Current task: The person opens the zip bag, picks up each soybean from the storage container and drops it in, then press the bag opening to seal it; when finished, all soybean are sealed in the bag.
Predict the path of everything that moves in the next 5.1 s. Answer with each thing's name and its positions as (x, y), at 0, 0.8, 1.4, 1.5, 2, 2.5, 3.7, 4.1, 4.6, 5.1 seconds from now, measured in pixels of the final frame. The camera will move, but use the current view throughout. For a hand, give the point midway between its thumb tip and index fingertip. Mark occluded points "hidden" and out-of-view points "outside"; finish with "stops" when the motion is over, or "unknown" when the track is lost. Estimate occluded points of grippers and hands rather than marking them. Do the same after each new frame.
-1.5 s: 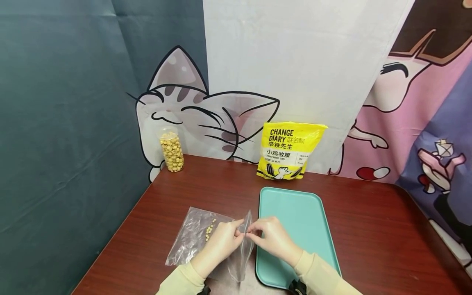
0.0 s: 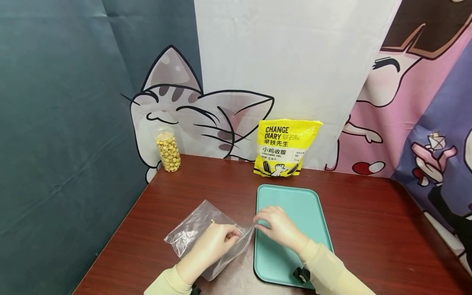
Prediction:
clear zip bag with soybeans: (209, 238) (215, 229) (215, 234) (215, 234) (216, 234) (217, 234) (220, 235) (220, 235) (222, 236) (224, 236)
left hand: (238, 238) (230, 229) (244, 238) (244, 239) (246, 241) (245, 243) (243, 245) (242, 245) (237, 244) (233, 246)
right hand: (253, 226) (248, 233) (247, 239) (247, 240) (248, 241) (249, 243) (248, 245) (249, 243) (251, 244) (253, 245)

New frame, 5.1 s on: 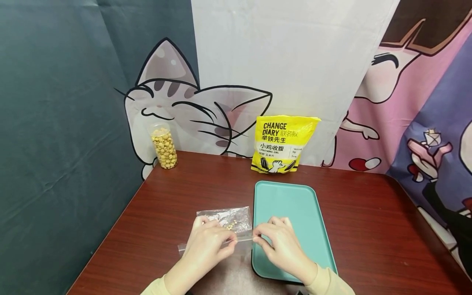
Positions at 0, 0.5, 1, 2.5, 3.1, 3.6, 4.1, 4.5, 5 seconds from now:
left hand: (232, 244) (223, 245) (216, 245) (202, 251) (196, 253) (194, 254) (194, 254) stops

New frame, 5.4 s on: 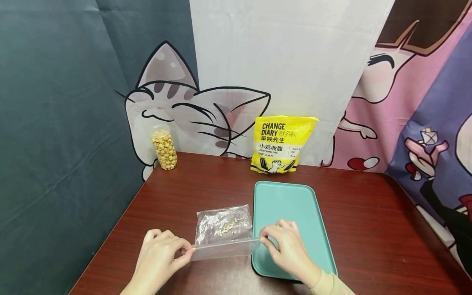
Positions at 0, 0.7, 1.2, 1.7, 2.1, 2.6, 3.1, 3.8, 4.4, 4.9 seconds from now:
clear zip bag with soybeans: (225, 234) (224, 233) (224, 231) (221, 232) (219, 230) (218, 242) (217, 235) stops
left hand: (188, 254) (186, 253) (185, 247) (179, 228) (172, 217) (166, 213) (190, 209) (201, 212) (196, 209) (195, 209)
right hand: (259, 243) (261, 242) (263, 239) (263, 219) (265, 211) (264, 212) (257, 215) (251, 229) (249, 234) (252, 234)

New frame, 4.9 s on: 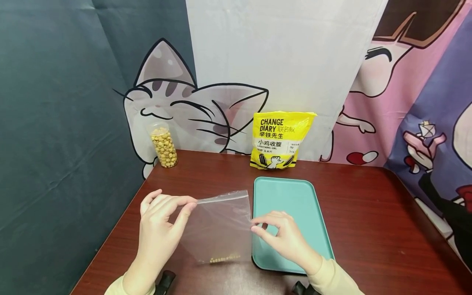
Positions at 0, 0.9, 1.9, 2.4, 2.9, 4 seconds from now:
clear zip bag with soybeans: (215, 229) (214, 232) (212, 231) (216, 232) (219, 225) (223, 221)
left hand: (194, 205) (200, 215) (166, 208) (176, 198) (186, 176) (201, 183)
right hand: (251, 228) (244, 210) (251, 207) (248, 198) (245, 181) (246, 188)

